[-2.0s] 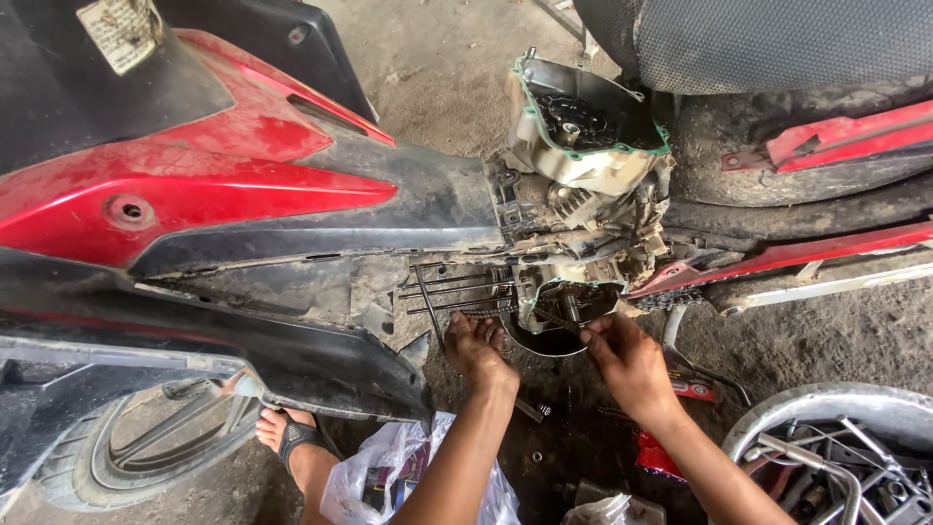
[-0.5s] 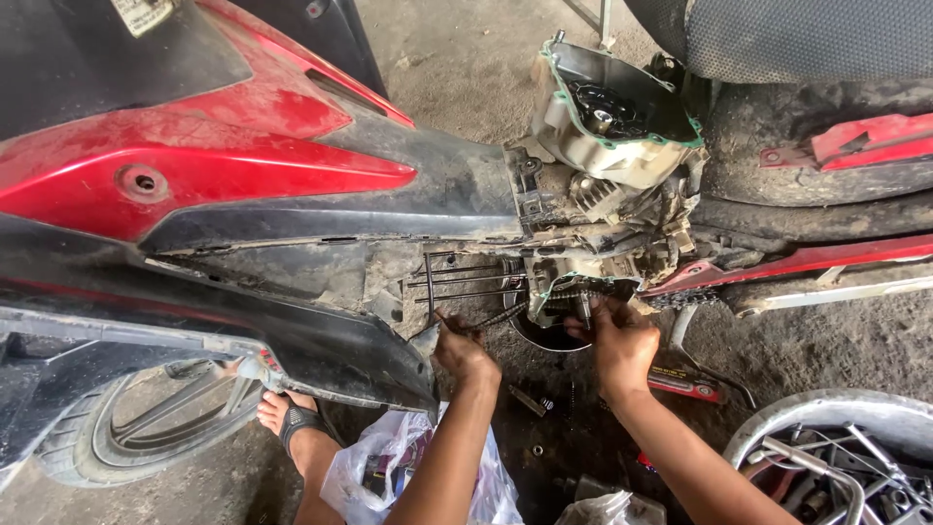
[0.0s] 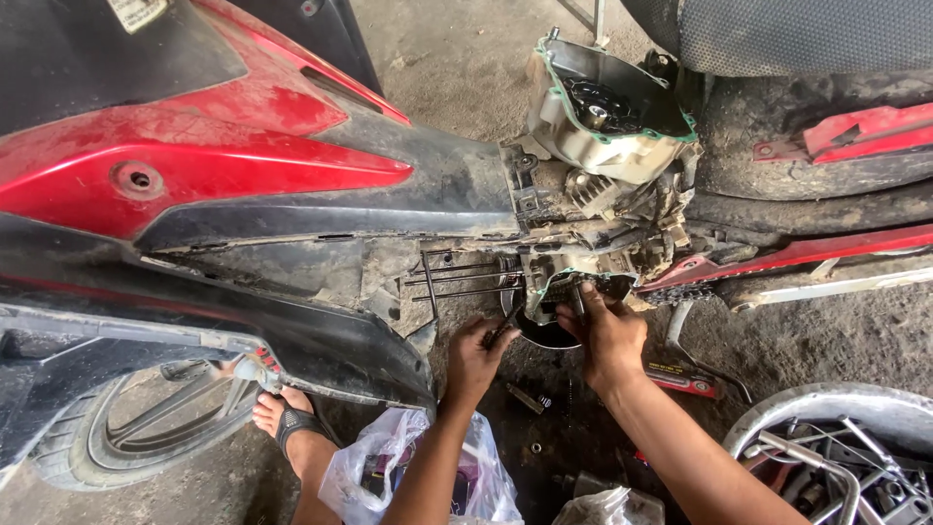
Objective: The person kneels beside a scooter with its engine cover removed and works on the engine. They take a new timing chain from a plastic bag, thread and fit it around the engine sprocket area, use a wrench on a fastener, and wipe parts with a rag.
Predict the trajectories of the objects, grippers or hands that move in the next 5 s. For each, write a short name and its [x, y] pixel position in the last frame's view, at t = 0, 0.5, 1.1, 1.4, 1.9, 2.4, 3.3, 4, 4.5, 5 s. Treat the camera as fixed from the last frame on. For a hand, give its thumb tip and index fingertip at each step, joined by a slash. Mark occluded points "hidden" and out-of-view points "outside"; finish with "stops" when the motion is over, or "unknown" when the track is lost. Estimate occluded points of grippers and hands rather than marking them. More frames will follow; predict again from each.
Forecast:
timing chain: [506, 321] [498, 298] [511, 305] [508, 297] [511, 301] [516, 300] [502, 297] [500, 307] [490, 297] [476, 298]
left hand: [515, 330]/[507, 324] [491, 300]/[496, 302] [521, 317]/[512, 307] [506, 299]/[511, 301] [512, 310]/[517, 297] [516, 311]/[523, 297] [497, 300]/[500, 294] [478, 314]/[487, 313] [462, 305]/[456, 295] [429, 307]/[434, 306]
right hand: [591, 289]/[583, 295] [595, 294]/[580, 294] [590, 287]/[578, 296] [589, 287]/[579, 293] [584, 292]/[571, 292] [566, 289]/[567, 291] [594, 292]/[586, 291] [593, 295]/[584, 294] [592, 306]/[572, 306] [584, 313]/[564, 306]

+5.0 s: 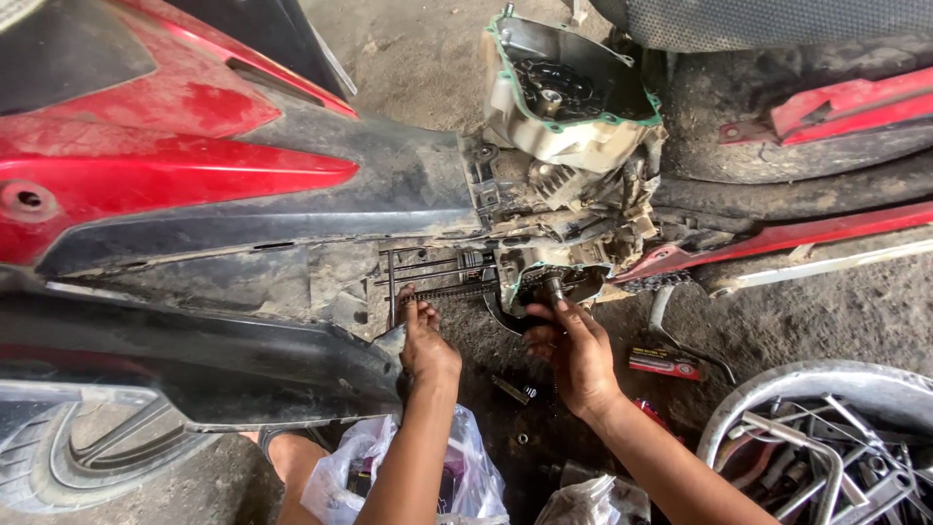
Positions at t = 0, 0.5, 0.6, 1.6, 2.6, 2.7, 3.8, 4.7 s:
left hand: [409, 302]/[414, 301] [398, 314]/[415, 310] [406, 316]/[409, 307] [430, 310]/[418, 299] [384, 311]/[398, 313] [384, 312]/[397, 313] [375, 312]/[386, 309] [370, 303]/[371, 296]
right hand: [565, 304]/[545, 297] [531, 329]/[525, 298] [520, 340]/[526, 294] [574, 320]/[584, 281] [598, 317]/[585, 273] [593, 317]/[583, 270] [563, 340]/[562, 302] [521, 348]/[539, 288]

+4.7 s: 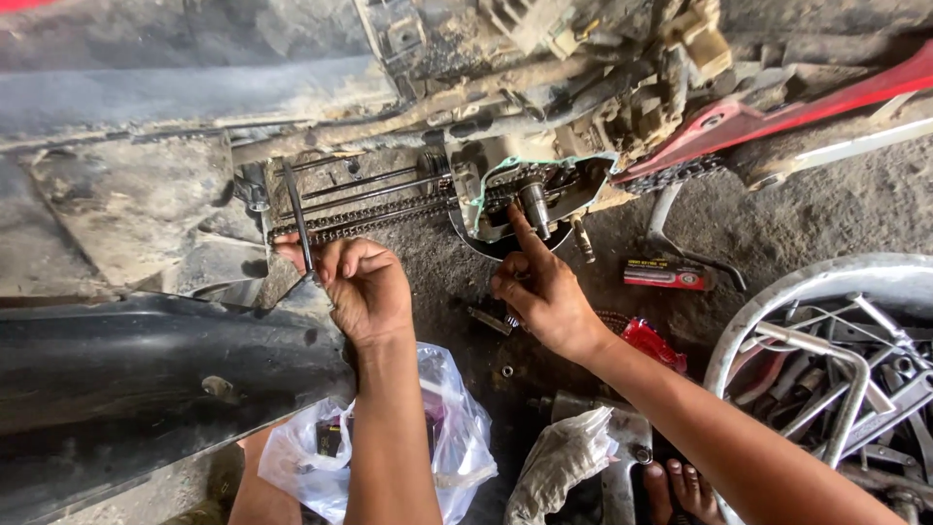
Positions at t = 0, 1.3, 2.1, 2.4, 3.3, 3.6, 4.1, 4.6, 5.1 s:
timing chain: [382, 216] [380, 211] [381, 210] [382, 217] [494, 208] stops
left hand: [290, 254]/[287, 244] [283, 258]/[264, 240] [293, 263]/[270, 238] [302, 258]/[287, 238] [412, 270]/[403, 254] [510, 262]/[494, 219] [506, 267]/[498, 232] [476, 301]/[478, 296] [462, 329]/[460, 326]
right hand: [500, 289]/[517, 206] [505, 275]/[513, 230] [508, 275]/[520, 209] [512, 276]/[524, 210] [555, 288]/[569, 203] [561, 273]/[573, 191] [560, 288]/[561, 223] [584, 335]/[575, 321] [566, 338]/[569, 334]

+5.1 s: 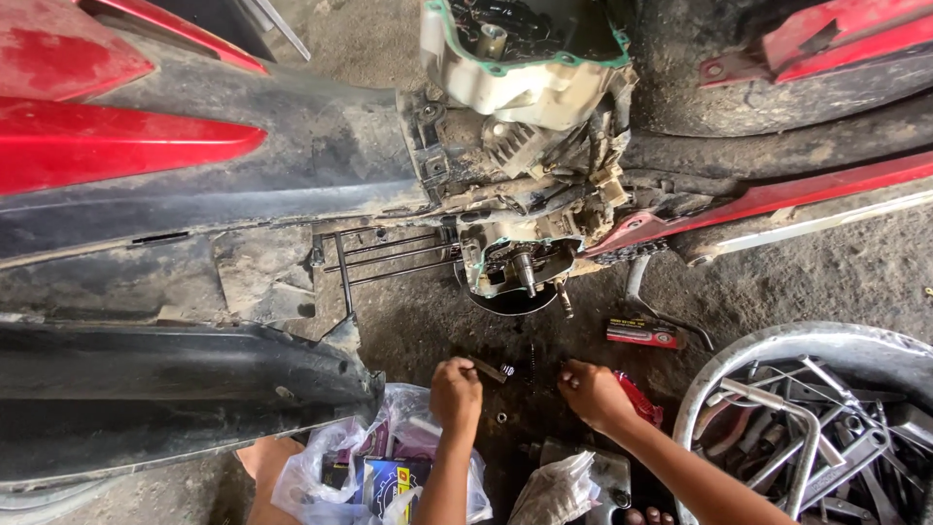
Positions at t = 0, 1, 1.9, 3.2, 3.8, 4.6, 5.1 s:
long metal socket: [487, 369] [492, 392] [513, 396] [565, 423] stops
small dark metal part: hidden hidden [540, 404] [557, 386] [557, 382] [552, 378] hidden
left hand: [469, 369]/[467, 366] [474, 401]/[471, 389] [515, 402]/[506, 396] [549, 383]/[551, 381] [552, 391]/[555, 372] [563, 392]/[551, 375] [565, 485]/[551, 465]
right hand: [561, 381]/[565, 378] [537, 402]/[533, 389] [540, 420]/[541, 400] [569, 386]/[554, 385] [567, 392]/[557, 396] [557, 374]/[556, 379] [611, 397]/[612, 391]

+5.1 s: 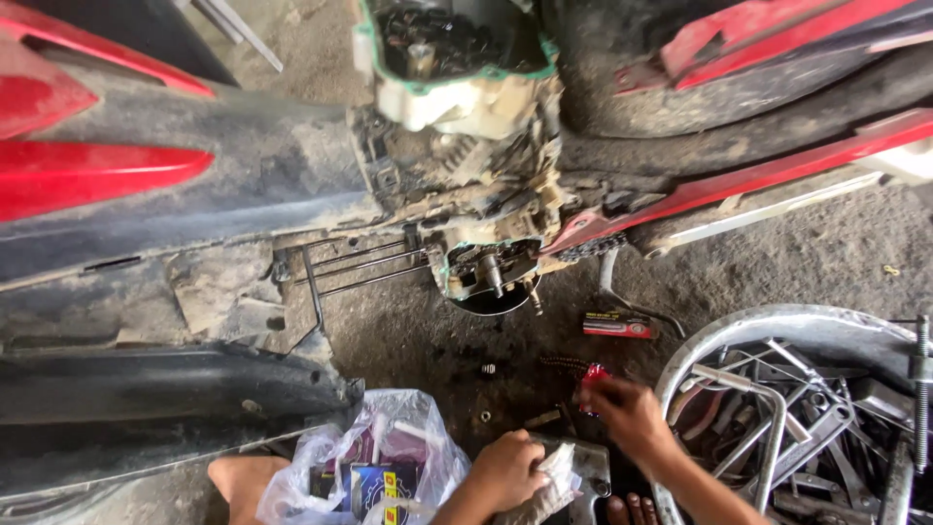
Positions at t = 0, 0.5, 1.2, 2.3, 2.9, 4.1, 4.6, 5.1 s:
dirty white rag: [545, 484] [559, 476] [548, 456] [546, 467] [550, 467] [554, 468] [536, 456] [556, 454]
small dark metal part: hidden hidden hidden hidden [550, 421] [570, 424] [590, 423] hidden
left hand: [546, 480]/[533, 461] [563, 442]/[564, 421] [530, 410]/[536, 420] [552, 422]/[549, 428] [546, 421]/[549, 417] [545, 416]/[550, 436] [494, 403]/[510, 417] [566, 434]/[565, 416]
right hand: [586, 391]/[588, 385] [569, 418]/[564, 418] [539, 444]/[542, 433] [567, 428]/[566, 418] [555, 431]/[559, 419] [573, 418]/[570, 424] [596, 395]/[558, 397] [580, 413]/[547, 403]

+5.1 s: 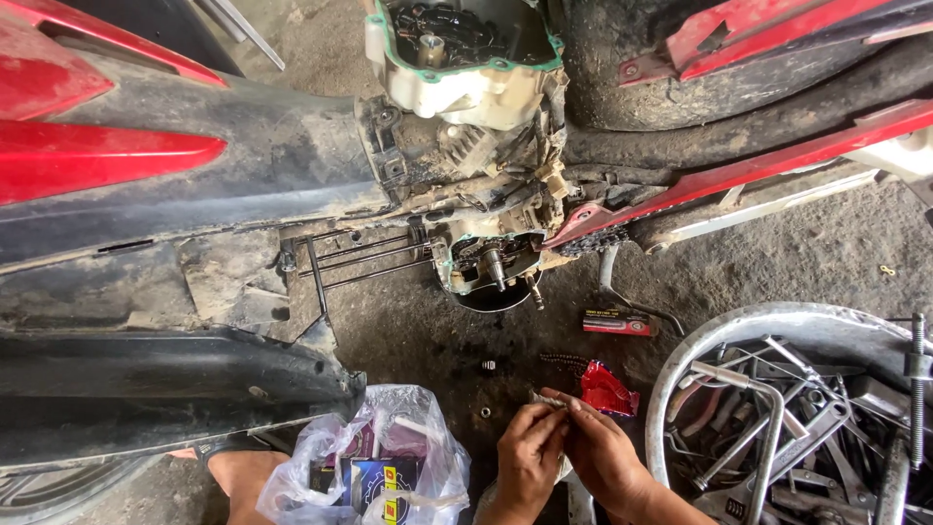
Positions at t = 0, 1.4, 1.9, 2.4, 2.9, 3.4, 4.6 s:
dirty white rag: [554, 445] [556, 473] [548, 473] [537, 478] [539, 471] [540, 470] [545, 464]
small dark metal part: hidden [564, 420] [561, 422] [567, 415] [561, 423] [564, 419] [570, 403]
left hand: [564, 426]/[563, 408] [560, 422]/[559, 419] [555, 424]/[555, 423] [554, 431]/[551, 424] [483, 282]/[493, 279] [494, 284]/[501, 283] [563, 404]/[561, 398]
right hand: [578, 405]/[545, 396] [572, 421]/[572, 422] [568, 431]/[562, 416] [581, 413]/[562, 412] [572, 420]/[557, 417] [575, 416]/[561, 415] [578, 409]/[567, 406]

